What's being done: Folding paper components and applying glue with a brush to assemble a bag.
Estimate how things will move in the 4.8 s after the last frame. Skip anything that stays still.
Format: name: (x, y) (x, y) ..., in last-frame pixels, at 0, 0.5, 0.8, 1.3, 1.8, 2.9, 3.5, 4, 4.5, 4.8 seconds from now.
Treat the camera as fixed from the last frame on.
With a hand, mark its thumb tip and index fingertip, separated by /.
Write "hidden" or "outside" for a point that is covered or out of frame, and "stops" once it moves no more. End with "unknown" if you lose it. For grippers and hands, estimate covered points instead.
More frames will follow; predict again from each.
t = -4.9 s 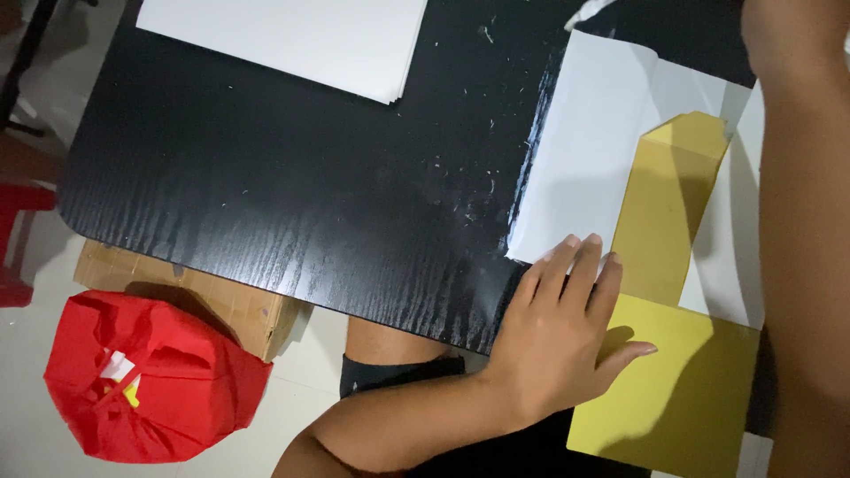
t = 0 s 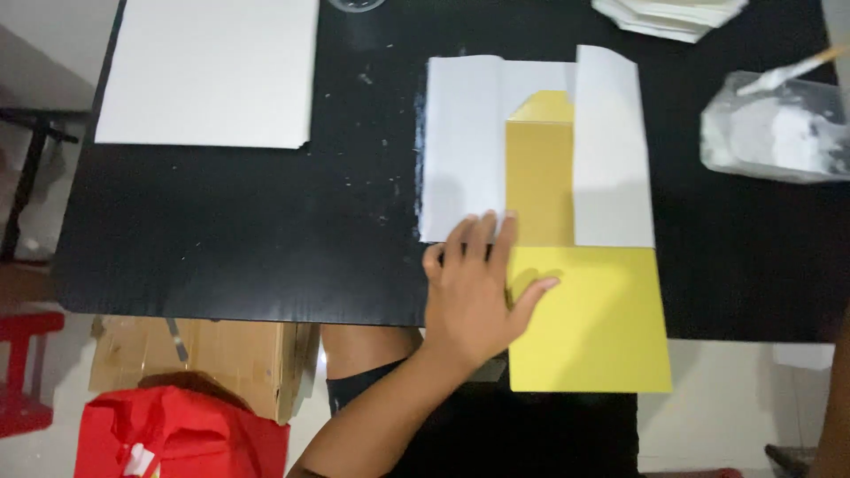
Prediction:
wooden-handled glue brush: hidden outside (844, 130) stops
creased white paper bag sheet: (534, 151) (534, 151) (534, 151) (536, 148) (531, 150) (522, 145) (530, 145) (536, 146) (554, 148) (561, 146)
left hand: (555, 280)/(511, 219) (553, 275)/(518, 217) (549, 273)/(515, 217) (554, 272)/(519, 222) (556, 267)/(521, 217) (471, 40)/(443, 22) (471, 159)/(428, 86) (497, 141)/(440, 78) (552, 252)/(478, 168) (549, 239)/(483, 163)

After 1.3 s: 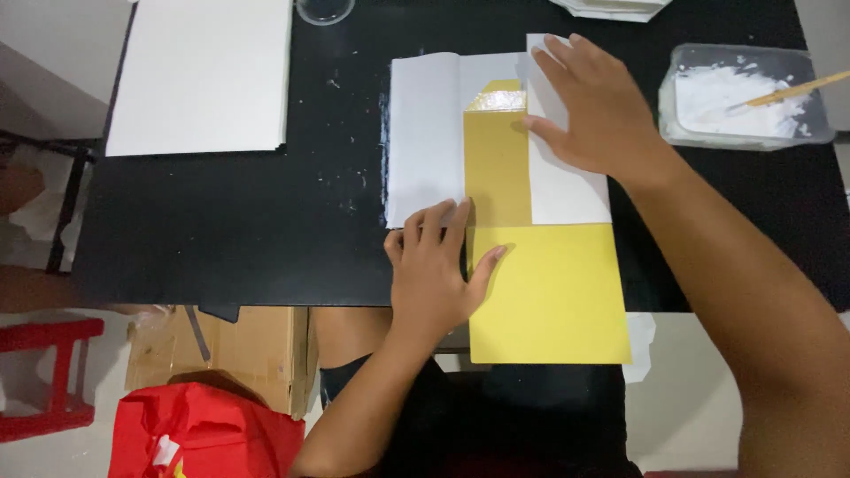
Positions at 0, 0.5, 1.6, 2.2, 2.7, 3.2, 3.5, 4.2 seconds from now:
creased white paper bag sheet: (495, 138) (493, 140) (489, 138) (491, 136) (495, 136) (508, 136) (515, 134) (532, 133)
left hand: (502, 251)/(469, 206) (503, 246)/(468, 201) (428, 43)/(403, 29) (425, 151)/(382, 87) (443, 131)/(390, 79) (497, 231)/(423, 157) (498, 221)/(431, 153) (513, 220)/(503, 158)
right hand: (527, 123)/(538, 52) (490, 112)/(513, 58) (492, 112)/(513, 60) (491, 110)/(512, 57) (491, 111)/(512, 58) (509, 95)/(516, 49) (540, 72)/(551, 31) (574, 50)/(570, 20)

